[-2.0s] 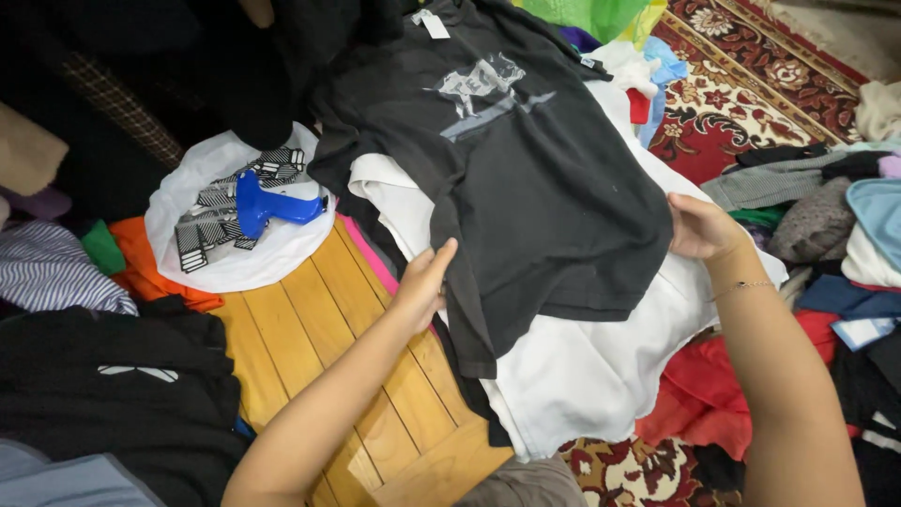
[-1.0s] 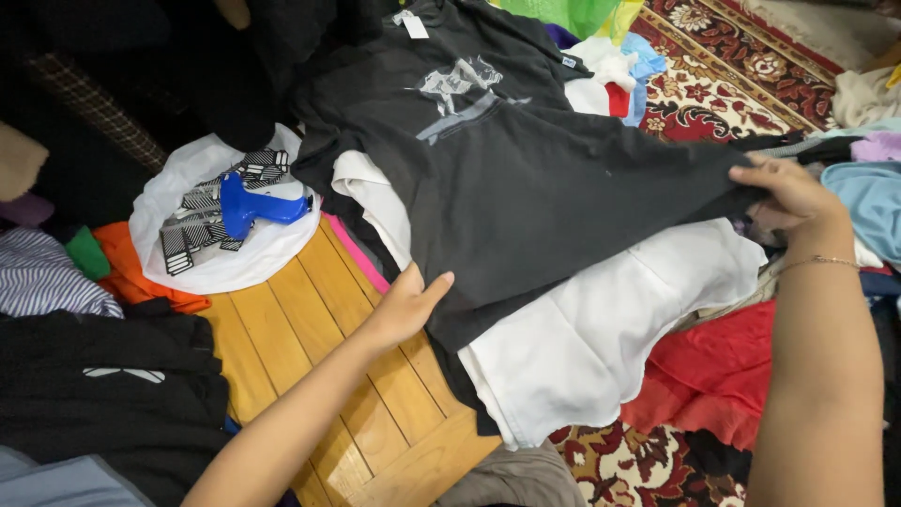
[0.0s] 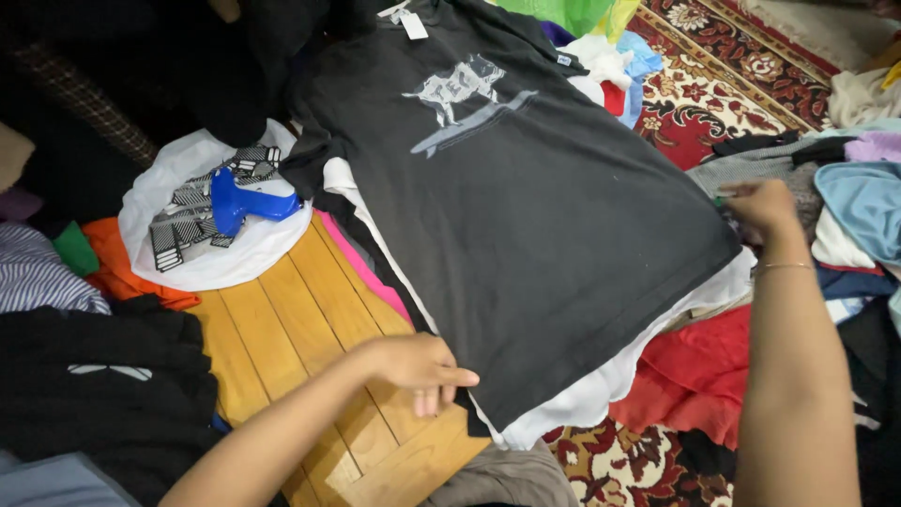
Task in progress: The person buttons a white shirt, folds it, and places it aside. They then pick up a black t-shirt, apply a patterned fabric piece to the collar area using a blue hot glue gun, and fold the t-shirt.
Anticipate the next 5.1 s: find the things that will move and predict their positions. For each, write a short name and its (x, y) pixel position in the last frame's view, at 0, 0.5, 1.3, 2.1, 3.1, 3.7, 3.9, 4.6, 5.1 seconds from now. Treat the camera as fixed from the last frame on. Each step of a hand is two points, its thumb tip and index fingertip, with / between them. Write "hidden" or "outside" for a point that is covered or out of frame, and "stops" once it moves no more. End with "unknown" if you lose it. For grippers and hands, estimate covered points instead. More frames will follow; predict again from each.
dark gray t-shirt with surfing dog print: (518, 200) (520, 202) (534, 189) (520, 177) (521, 171) (521, 170) (524, 172) (527, 170) (532, 167)
left hand: (480, 379)/(446, 409) (524, 152)/(531, 131) (535, 167)/(533, 148) (542, 170)/(538, 152) (324, 157)/(306, 132) (289, 57)/(297, 67) (392, 75)/(395, 99) (358, 97)/(347, 81) (351, 59)/(344, 52)
right hand: (723, 201)/(722, 188) (597, 103)/(596, 100) (589, 28)/(601, 16) (444, 27)/(457, 12) (403, 168)/(392, 126) (393, 204)/(369, 164) (404, 169)/(397, 161) (404, 157)/(393, 127) (395, 186)/(379, 162)

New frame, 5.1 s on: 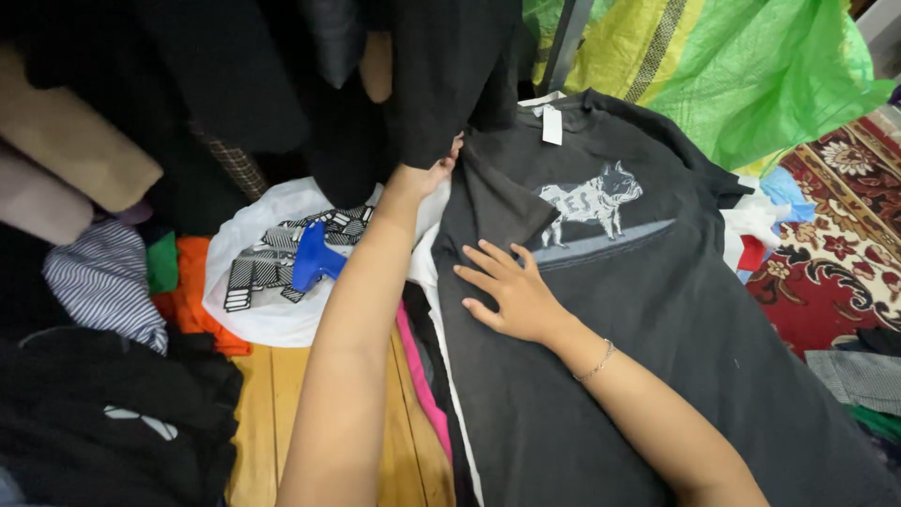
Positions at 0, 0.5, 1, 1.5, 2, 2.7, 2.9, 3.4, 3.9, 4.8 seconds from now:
dark gray t-shirt with surfing dog print: (626, 324) (625, 319) (619, 331) (613, 331) (628, 370) (659, 425) (650, 429) (366, 461) stops
black sports shirt with gray-blue panel: (77, 448) (77, 448) (77, 448) (77, 448) (77, 448) (77, 448) (77, 448) (77, 448) (77, 448) outside
left hand: (462, 140)/(458, 131) (488, 169)/(482, 134) (449, 203)/(439, 176) (482, 209)/(488, 203) (518, 276)/(519, 235) (563, 422)/(595, 379) (554, 424)/(584, 378) (518, 453)/(536, 392) (344, 426)/(363, 408) outside
right hand: (465, 305)/(457, 273) (466, 298)/(452, 268) (541, 229)/(538, 214) (550, 232)/(566, 205) (583, 258)/(606, 229) (821, 385)/(842, 423) (813, 384)/(845, 430) (565, 352)/(579, 307) (336, 376)/(319, 332) (1, 384)/outside

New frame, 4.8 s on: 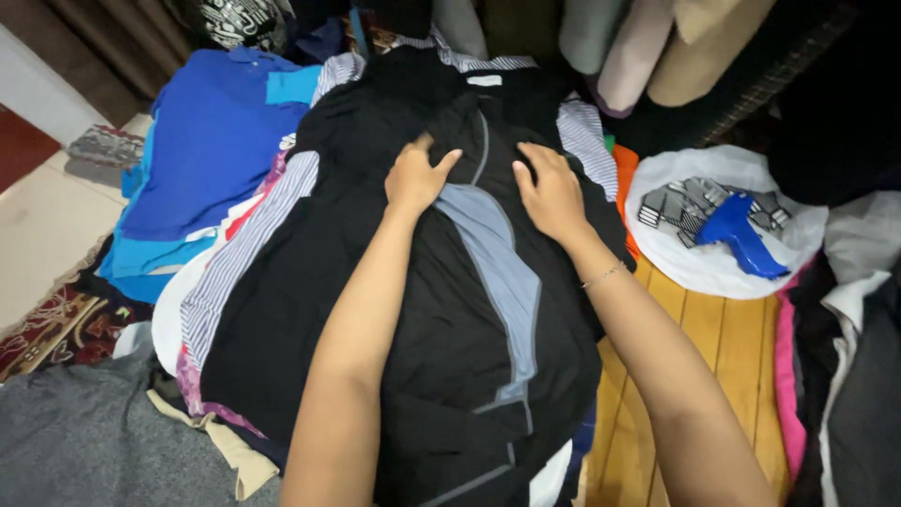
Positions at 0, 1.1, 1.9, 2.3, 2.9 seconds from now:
black sports shirt with gray-blue panel: (486, 303) (466, 300) (473, 301) (478, 302) (499, 302)
left hand: (458, 153)/(433, 142) (437, 137)/(439, 131) (444, 165)/(445, 180) (490, 169)/(501, 152) (569, 180)/(570, 178)
right hand: (517, 164)/(517, 145) (543, 188)/(557, 156) (563, 225)/(556, 215) (562, 235)/(552, 227) (601, 259)/(592, 239)

